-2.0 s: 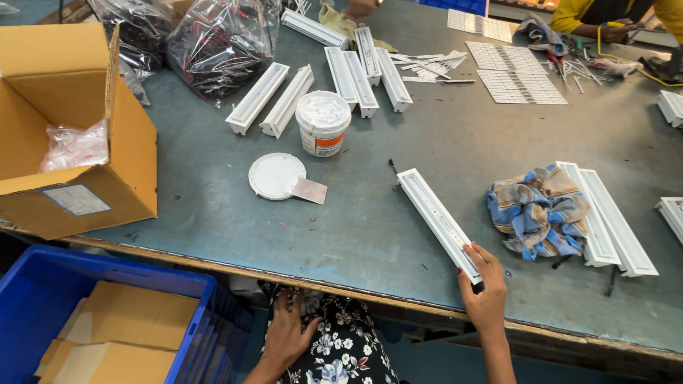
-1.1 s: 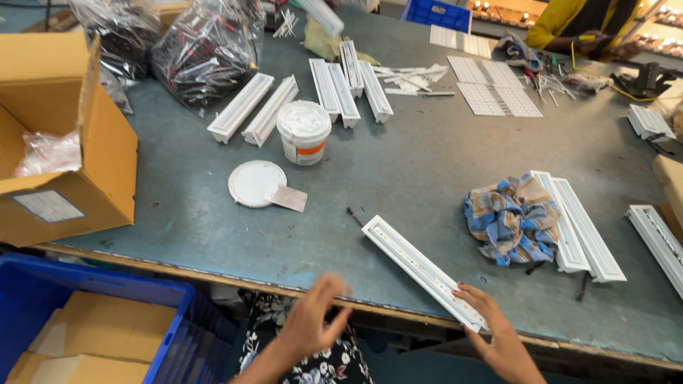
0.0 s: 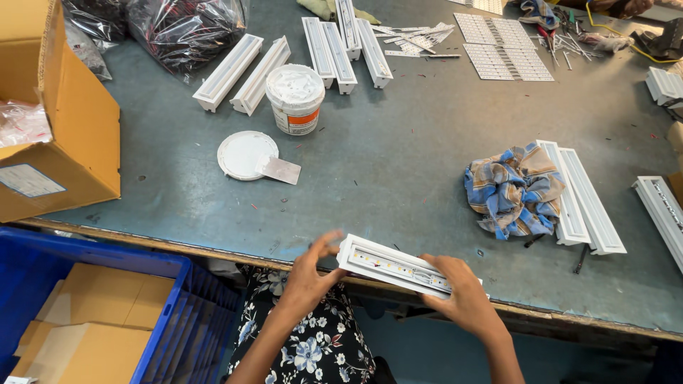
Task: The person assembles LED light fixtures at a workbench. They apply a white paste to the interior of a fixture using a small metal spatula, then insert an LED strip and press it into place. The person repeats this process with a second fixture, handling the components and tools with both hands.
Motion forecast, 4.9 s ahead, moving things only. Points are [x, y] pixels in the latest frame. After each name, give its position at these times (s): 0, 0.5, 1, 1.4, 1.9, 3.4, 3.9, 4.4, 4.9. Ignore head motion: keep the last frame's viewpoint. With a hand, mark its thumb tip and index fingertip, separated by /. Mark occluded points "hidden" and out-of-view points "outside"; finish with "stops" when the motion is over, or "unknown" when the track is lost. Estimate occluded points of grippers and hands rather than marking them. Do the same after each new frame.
white light fixture housing: [406, 270] [386, 274] [434, 259] [384, 258] [346, 236] [363, 251] stops
narrow white LED strip: [399, 269] [379, 272] [385, 262] [389, 254] [348, 236] [395, 261] [387, 249] [391, 247] [385, 234]
left hand: [349, 269]/[342, 236] [341, 277]/[344, 268] [404, 309]/[391, 269] [342, 276]/[352, 264] [305, 233]/[305, 227] [377, 274]/[389, 241] [360, 252]/[355, 244] [368, 242]/[366, 243] [368, 232]/[368, 238]
right hand: [426, 295]/[425, 256] [412, 295]/[408, 257] [418, 266]/[433, 259] [388, 274]/[402, 261] [403, 229]/[404, 215] [456, 279]/[450, 258] [423, 261]/[422, 250] [423, 248]/[425, 244] [416, 222]/[414, 216]

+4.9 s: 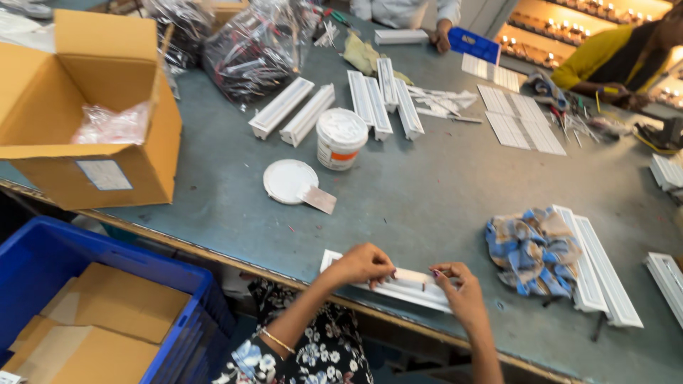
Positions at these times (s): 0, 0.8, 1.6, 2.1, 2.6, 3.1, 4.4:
narrow white LED strip: [408, 276] [412, 277] [422, 279] [423, 279] [422, 277] [423, 278] [420, 284]
small flat metal spatula: [318, 199] [320, 187] [361, 123] [364, 127] [361, 124] [368, 118] [467, 274]
left hand: [392, 272]/[391, 278] [403, 276]/[400, 280] [404, 276]/[407, 278] [403, 277]/[407, 279] [403, 275]/[406, 278] [403, 275]/[404, 279] [400, 281]/[399, 292]
right hand: [439, 268]/[436, 263] [326, 192]/[332, 189] [379, 116]/[371, 120] [379, 124]/[371, 123] [368, 125]/[368, 121] [375, 119]/[372, 116] [488, 283]/[485, 272]

